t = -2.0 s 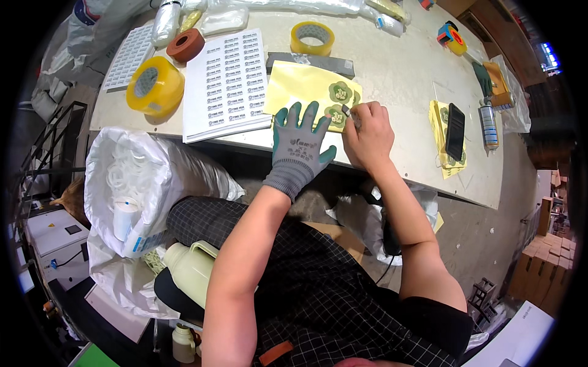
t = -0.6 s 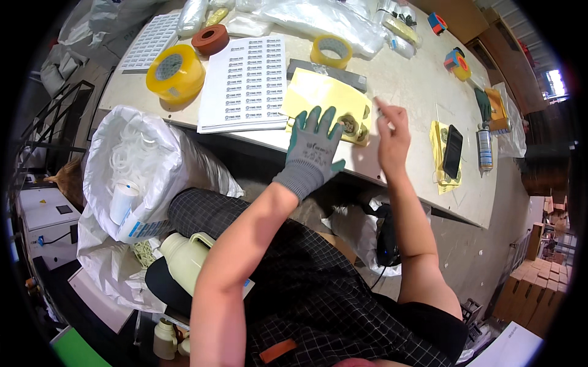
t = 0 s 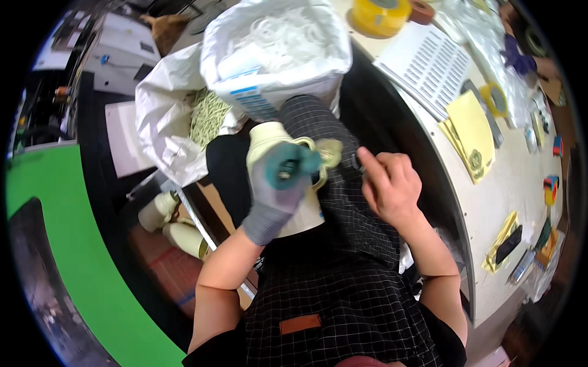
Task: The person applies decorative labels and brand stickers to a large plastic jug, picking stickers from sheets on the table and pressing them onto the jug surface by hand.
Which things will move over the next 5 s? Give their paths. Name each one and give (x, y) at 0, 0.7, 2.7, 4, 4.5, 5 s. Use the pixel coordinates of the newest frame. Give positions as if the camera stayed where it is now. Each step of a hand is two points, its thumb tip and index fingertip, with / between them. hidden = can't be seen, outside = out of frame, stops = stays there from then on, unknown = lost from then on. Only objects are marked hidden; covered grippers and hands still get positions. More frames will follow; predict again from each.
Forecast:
pale green plastic jug: (285, 179) (273, 186) (540, 206) stops
pale green plastic jug: (187, 239) (187, 239) (187, 239) (236, 173) (254, 165) (274, 195)
small utility knife: (361, 165) (318, 184) hidden (505, 171) stops
green flower-shaped sticker: (328, 152) (267, 190) hidden hidden hidden hidden
left hand: (308, 158)/(300, 159) (266, 186)/(263, 192) (224, 193)/(216, 186) (250, 226)/(243, 215) (209, 218)/(179, 208) (259, 218)/(247, 207)
right hand: (371, 173)/(363, 148) (302, 195)/(292, 174) (497, 149)/(513, 149) (253, 144)/(269, 110) (241, 198)/(239, 127) (248, 227)/(234, 184)

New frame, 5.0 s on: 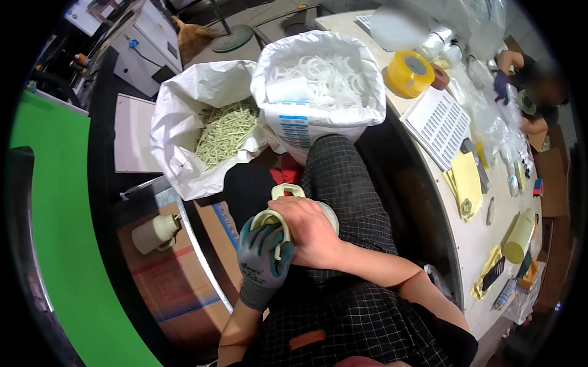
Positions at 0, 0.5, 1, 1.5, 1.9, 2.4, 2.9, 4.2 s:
pale green plastic jug: (294, 223) (213, 163) (257, 197) (304, 214) (305, 206) (292, 198) (286, 204) (332, 214)
translucent white plastic ring: hidden hidden hidden hidden (324, 78) (282, 184) (280, 194) hidden
left hand: (290, 240)/(276, 229) (221, 187)/(163, 170) (280, 225)/(229, 189) (315, 232)/(290, 192) (318, 215)/(263, 176) (300, 217)/(287, 197) (292, 213)/(278, 192) (290, 189)/(284, 173)
right hand: (275, 249)/(273, 204) (204, 197)/(187, 157) (322, 92)/(325, 91) (331, 70)/(332, 67) (322, 84)/(325, 77) (305, 225)/(299, 198) (303, 234)/(301, 214) (391, 223)/(381, 205)

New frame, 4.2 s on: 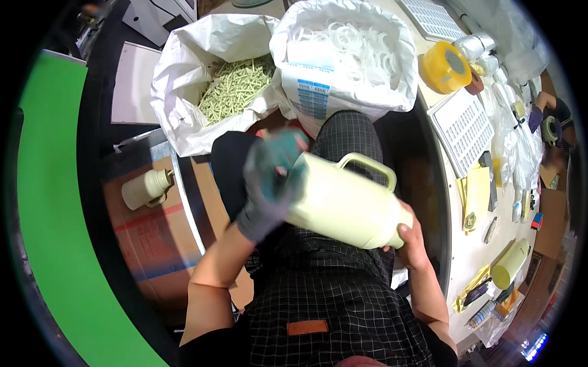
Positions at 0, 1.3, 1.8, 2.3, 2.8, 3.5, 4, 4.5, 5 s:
pale green plastic jug: (345, 202) (368, 167) (362, 170) (330, 168) (301, 198) (304, 186) (301, 185) (300, 183) (308, 192)
strip of blue barcode labels: (311, 94) (299, 107) (306, 88) stops
small blue barcode sticker: hidden (280, 143) (336, 145) (307, 137) hidden hidden hidden hidden hidden
clear plastic bag: (503, 145) (503, 145) (503, 145) (503, 145) (503, 145) (503, 145) (531, 152) hidden (516, 233)
left hand: (305, 164)/(302, 145) (279, 152)/(275, 146) (326, 144)/(326, 142) (287, 150)/(272, 125) (317, 204)/(305, 170) (321, 191)/(324, 158) (318, 189)/(321, 156) (319, 189)/(320, 155) (338, 196)/(339, 156)
right hand: (401, 224)/(392, 200) (374, 221)/(408, 202) (369, 224)/(397, 208) (372, 228)/(401, 198) (311, 152)/(321, 131) (529, 179)/(535, 184) (556, 190)/(551, 184) unknown

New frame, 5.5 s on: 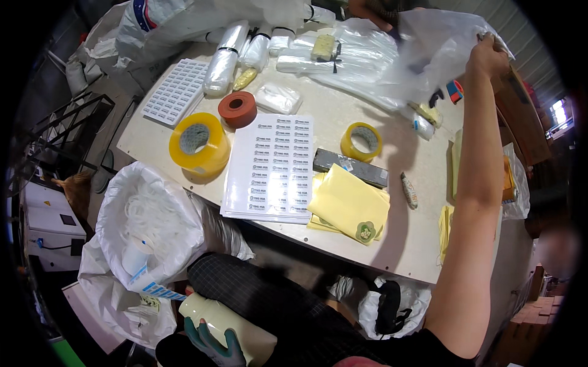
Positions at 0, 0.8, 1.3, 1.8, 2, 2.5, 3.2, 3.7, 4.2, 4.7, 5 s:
pale green plastic jug: (229, 328) (227, 329) (229, 334) (230, 334) (227, 331) (228, 332) (228, 332) (228, 332) (228, 330) (226, 336) (220, 341)
small utility knife: (409, 190) (409, 190) (409, 190) (409, 190) (409, 190) (411, 175) (280, 135) (256, 148) (226, 325) (229, 340) (229, 341)
clear plastic bag: (434, 50) (440, 112) (480, 94) hidden hidden hidden hidden hidden hidden hidden hidden
small brand logo sticker: hidden hidden hidden hidden hidden hidden (268, 126) (244, 134) (210, 327) (215, 342) (214, 342)
left hand: (232, 331)/(201, 320) (227, 334)/(200, 323) (229, 340)/(200, 331) (227, 345)/(197, 338) (225, 339)/(196, 331) (228, 309)/(204, 288) (293, 226)/(279, 194) (286, 228)/(270, 199) (234, 349)/(215, 346) (242, 353)/(226, 353) (243, 353)/(224, 353)
right hand: (487, 31)/(485, 32) (462, 64)/(467, 73) (345, 128)/(344, 114) (278, 275)/(275, 268) (318, 234)/(318, 227) (406, 177)/(410, 164) (278, 136)/(280, 128) (256, 147)/(248, 131) (236, 323)/(212, 324) (243, 336)/(217, 340) (243, 337)/(216, 340)

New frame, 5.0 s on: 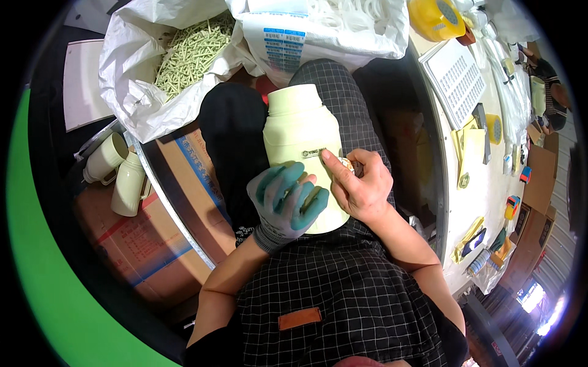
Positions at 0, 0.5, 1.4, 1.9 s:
pale green plastic jug: (304, 159) (312, 156) (398, 163) (398, 163)
yellow sticker backing sheet: (471, 157) (471, 157) (471, 142) (470, 153)
left hand: (322, 192)/(311, 176) (312, 186)/(308, 167) (363, 96)/(379, 64) (459, 169)/(465, 156)
right hand: (338, 173)/(323, 152) (340, 159)/(340, 138) (461, 154)/(466, 148) (471, 176)/(470, 176)

